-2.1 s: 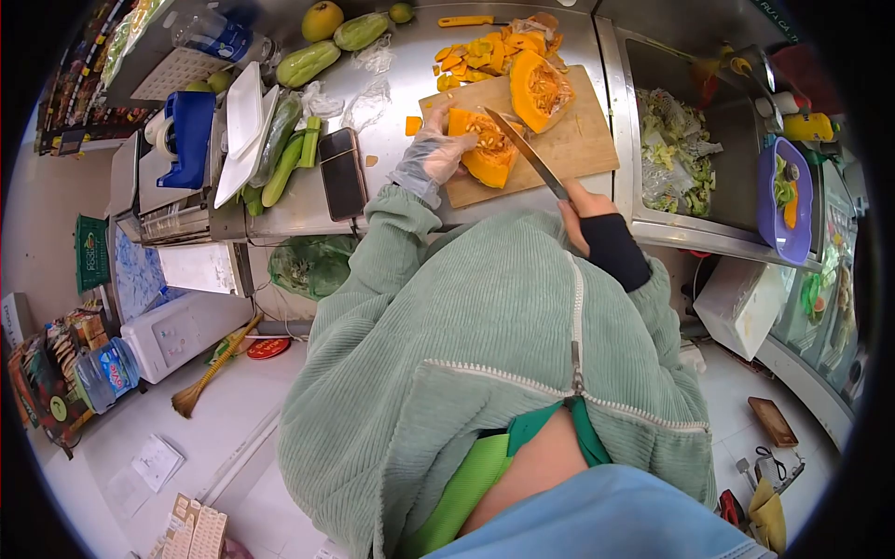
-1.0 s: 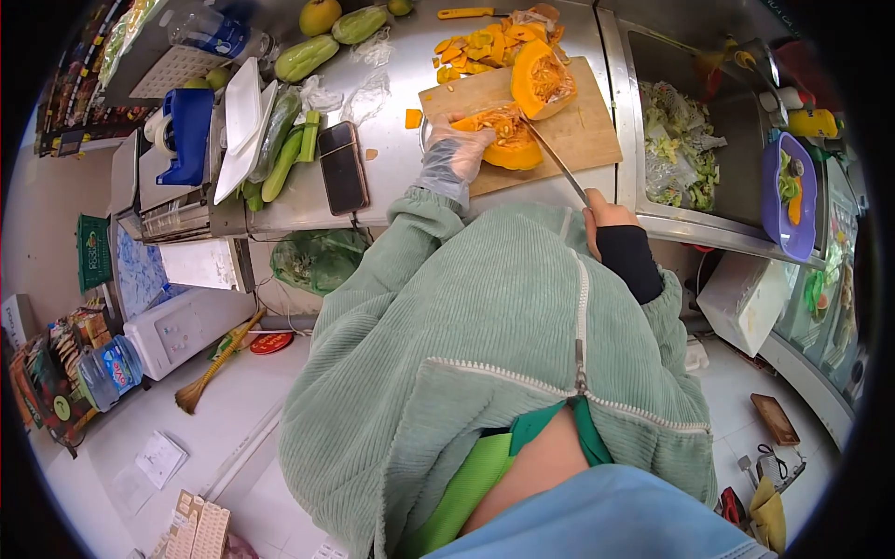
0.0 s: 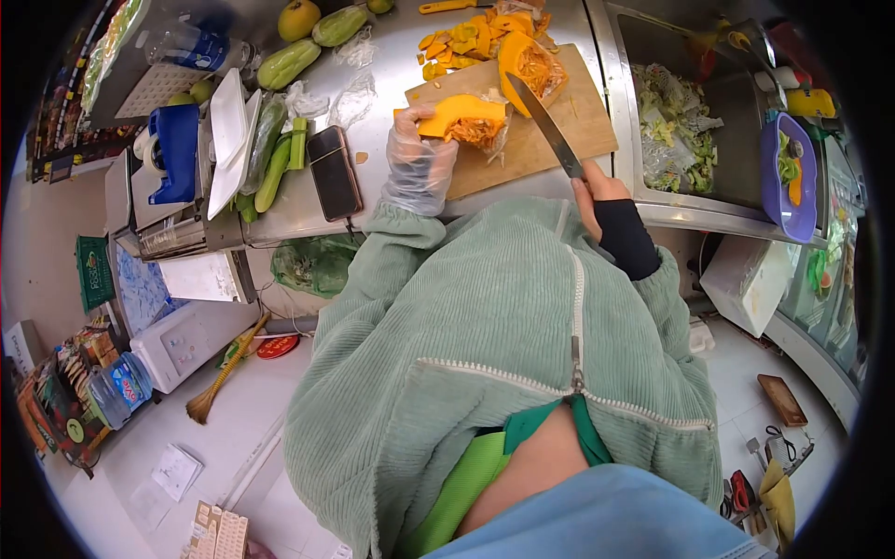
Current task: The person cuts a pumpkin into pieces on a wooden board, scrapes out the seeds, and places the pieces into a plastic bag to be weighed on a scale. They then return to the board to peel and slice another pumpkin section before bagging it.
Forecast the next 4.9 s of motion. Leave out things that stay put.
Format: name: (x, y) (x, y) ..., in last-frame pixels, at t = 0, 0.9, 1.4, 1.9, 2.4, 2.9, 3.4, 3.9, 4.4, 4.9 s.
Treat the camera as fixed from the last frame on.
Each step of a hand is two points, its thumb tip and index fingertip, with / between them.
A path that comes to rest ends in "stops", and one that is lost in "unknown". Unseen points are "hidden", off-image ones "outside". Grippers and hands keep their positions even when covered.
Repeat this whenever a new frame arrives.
large kitchen knife: (550, 130) (509, 114) (504, 112) (489, 106) (517, 113) (543, 152) (526, 143) (524, 126) (500, 157) (491, 169)
smaller pumpkin wedge: (466, 122) (473, 127) (479, 117) (479, 114) (478, 126) (479, 127) (448, 115) (396, 130) (426, 124) (421, 113)
clear plastic wrap: (495, 126) (501, 158) (506, 157) (503, 161) (501, 165) (493, 166) (492, 160) (470, 101) (455, 65) (455, 65)
left hand: (445, 137)/(427, 112) (457, 113)/(435, 89) (462, 97)/(436, 85) (469, 104)/(434, 94) (443, 95)/(431, 89) (448, 104)/(453, 111) (396, 94)/(436, 74) (342, 128)/(388, 96) (381, 104)/(414, 87) (378, 91)/(409, 74)
right hand: (575, 182)/(582, 176) (543, 162)/(549, 157) (540, 166)/(543, 159) (515, 143)/(519, 140) (547, 150)/(549, 140) (572, 190)/(576, 182) (555, 185)/(560, 177) (567, 153)/(569, 146) (546, 191)/(540, 176) (543, 203)/(536, 181)

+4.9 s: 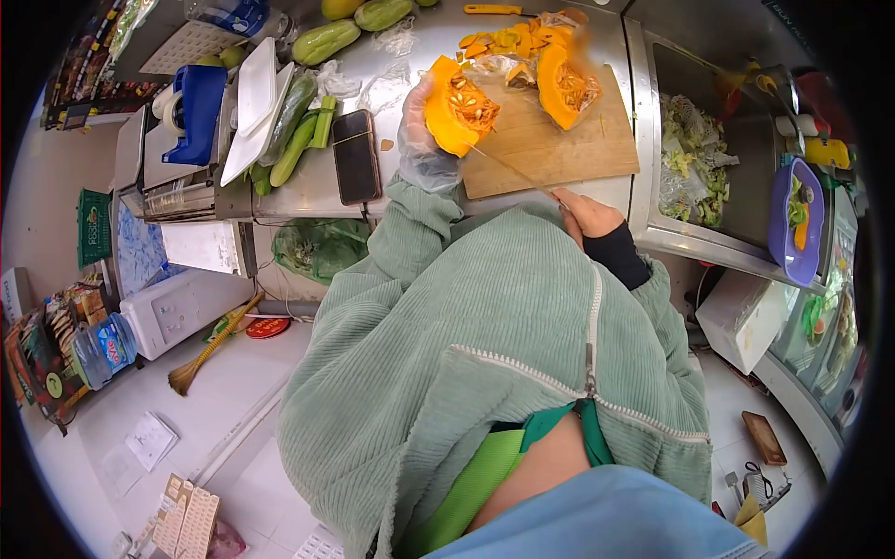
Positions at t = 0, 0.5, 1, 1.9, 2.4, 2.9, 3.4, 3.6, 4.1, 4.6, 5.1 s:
large kitchen knife: (519, 173) (514, 173) (521, 169) (531, 159) (533, 149) (553, 140) (552, 142) (548, 161) (534, 162) (537, 155) (554, 169)
smaller pumpkin wedge: (459, 108) (455, 111) (474, 119) (478, 116) (482, 112) (474, 117) (483, 108) (473, 111) (471, 112) (477, 113) (503, 108)
left hand: (420, 80)/(452, 68) (422, 85)/(449, 72) (445, 86)/(468, 81) (448, 86)/(462, 88) (448, 82)/(476, 84) (444, 92)/(484, 87) (467, 95)/(478, 78) (438, 86)/(473, 76) (442, 91)/(470, 83) (445, 84)/(478, 87) (518, 122)/(478, 79)
right hand: (565, 214)/(561, 191) (551, 209)/(550, 192) (551, 203)/(548, 189) (559, 191)/(558, 184) (569, 184)/(568, 177) (572, 182)/(576, 180) (571, 194)/(573, 182) (580, 201)/(580, 185) (573, 198)/(569, 187) (571, 190)/(565, 177) (571, 213)/(572, 201)

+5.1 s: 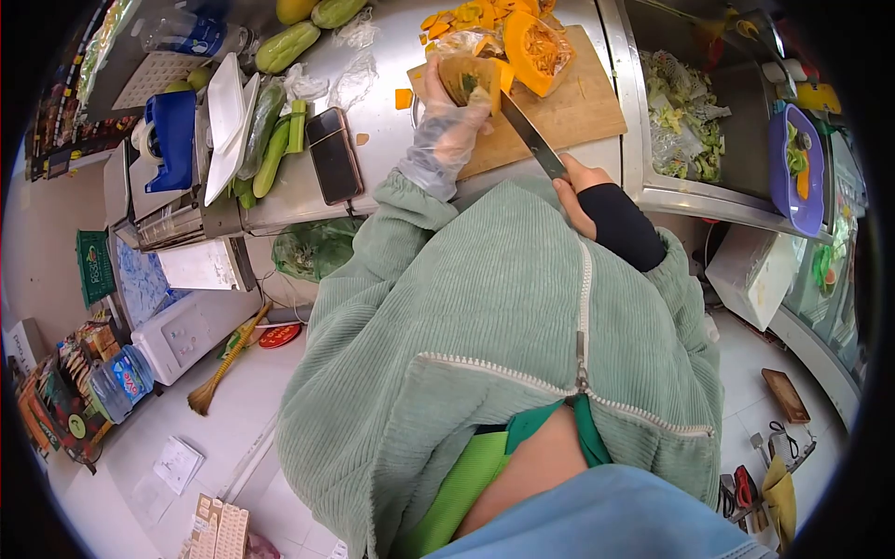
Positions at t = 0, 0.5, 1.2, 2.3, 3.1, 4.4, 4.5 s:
large kitchen knife: (533, 138) (513, 129) (506, 115) (503, 137) (495, 134) (516, 135) (518, 136)
smaller pumpkin wedge: (470, 82) (459, 84) (466, 82) (435, 89) (440, 92) (449, 85) (449, 85)
left hand: (488, 94)/(440, 57) (448, 78)/(441, 71) (459, 76)/(437, 67) (415, 85)/(415, 63) (439, 93)/(414, 69) (407, 54)/(438, 44) (409, 55)/(439, 46)
right hand: (557, 181)/(557, 169) (545, 178)/(547, 165) (536, 149)/(536, 142) (549, 171)/(545, 157) (538, 171)/(534, 159) (568, 168)/(564, 157) (568, 170)/(566, 160)

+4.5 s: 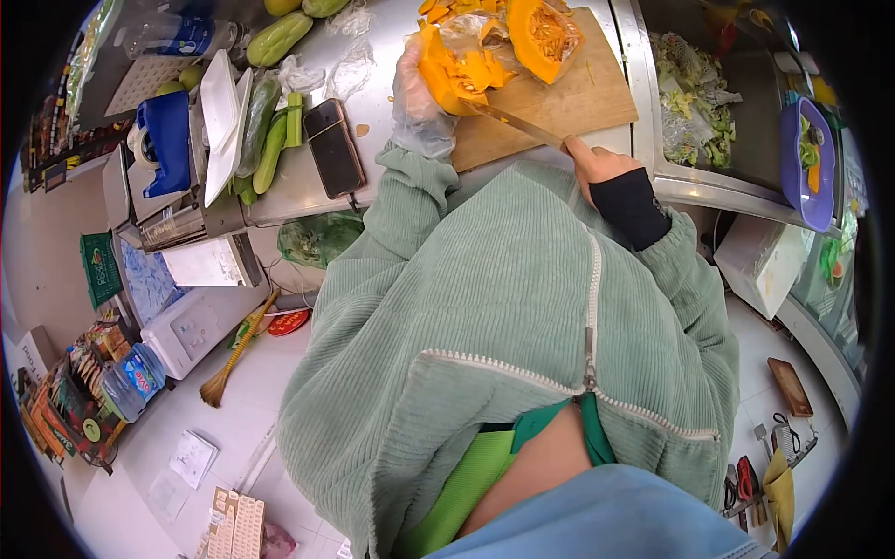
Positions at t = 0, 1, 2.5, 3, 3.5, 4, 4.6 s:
large kitchen knife: (524, 126) (527, 119) (541, 104) (523, 105) (522, 96) (529, 108) (508, 103)
smaller pumpkin wedge: (450, 74) (458, 82) (463, 88) (460, 89) (449, 92) (423, 94) (425, 100)
left hand: (406, 44)/(438, 32) (414, 51)/(447, 37) (427, 53)/(454, 46) (422, 56)/(449, 46) (410, 65)/(444, 55) (378, 83)/(397, 68) (397, 94)/(385, 80)
right hand: (578, 161)/(575, 151) (578, 152)/(573, 141) (582, 136)/(576, 125) (578, 136)/(570, 120) (554, 134)/(553, 131) (564, 153)/(562, 139) (557, 138)/(554, 129)

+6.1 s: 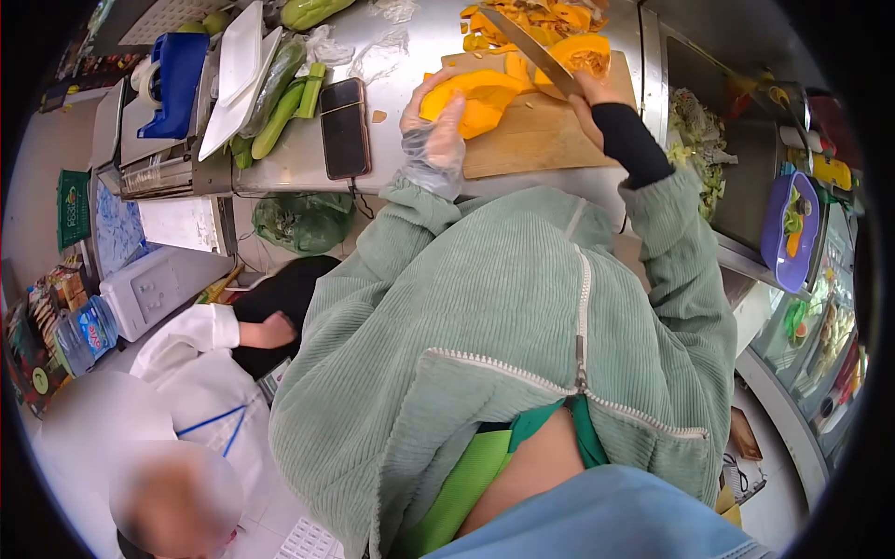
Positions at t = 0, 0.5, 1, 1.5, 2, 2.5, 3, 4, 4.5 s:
large kitchen knife: (538, 57) (558, 115) (560, 113) (544, 130) (534, 129) (547, 123) (524, 121) (524, 107) (526, 103)
smaller pumpkin wedge: (473, 102) (477, 98) (513, 118) (510, 124) (498, 139) (497, 100) (507, 113) (517, 115) (502, 118)
left hand: (461, 98)/(450, 75) (474, 106)/(461, 83) (485, 130)/(494, 101) (514, 148)/(480, 93) (494, 143)/(460, 108) (512, 123)/(477, 82) (532, 125)/(525, 99) (534, 133)/(515, 92) (522, 143)/(494, 107)
right hand: (577, 97)/(577, 85) (579, 163)/(583, 150) (578, 162)/(584, 150) (567, 176)/(571, 164) (561, 173)/(564, 157) (561, 164)/(561, 140) (558, 181)/(558, 155) (553, 169)/(555, 160) (548, 153)/(551, 137)

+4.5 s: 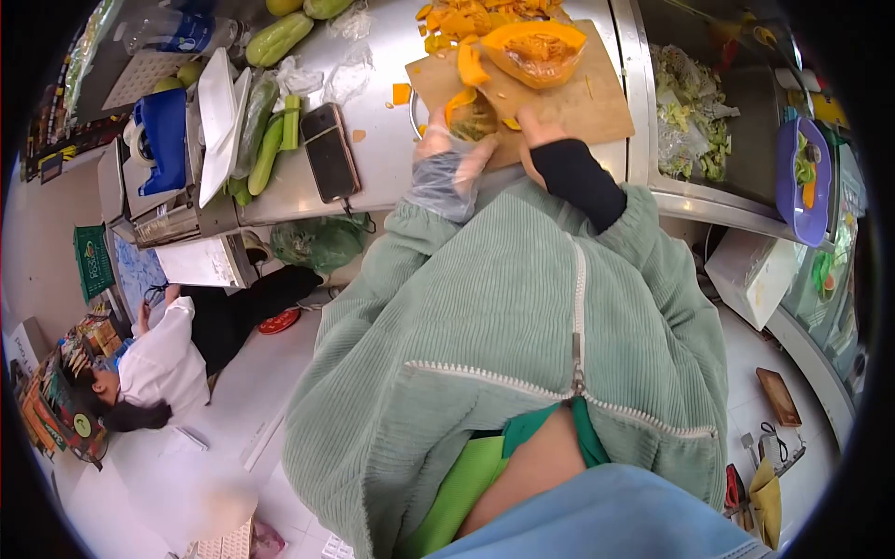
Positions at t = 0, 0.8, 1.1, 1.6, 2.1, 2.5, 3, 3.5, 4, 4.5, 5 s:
large kitchen knife: (492, 95) (470, 87) (454, 104) (478, 84) (469, 123) (462, 91) (498, 116) (482, 118) (467, 105) (460, 85) (466, 98)
smaller pumpkin wedge: (470, 116) (473, 120) (461, 139) (459, 122) (462, 117) (463, 120) (463, 117) (460, 112) (460, 115) (463, 116) (459, 125)
left hand: (494, 139)/(461, 106) (499, 142)/(466, 109) (485, 158)/(450, 123) (479, 139)/(433, 107) (496, 132)/(449, 108) (489, 138)/(449, 107) (488, 141)/(451, 106) (493, 132)/(443, 102) (493, 129)/(449, 101) (487, 138)/(447, 104) (480, 146)/(447, 109)
right hand: (525, 143)/(525, 126) (512, 129)/(512, 114) (500, 142)/(500, 129) (511, 122)/(510, 103) (515, 169)/(518, 157) (505, 124)/(509, 121) (547, 154)/(543, 142) (542, 156)/(543, 151) (518, 142)/(519, 135) (505, 116)/(505, 111) (518, 134)/(513, 125)

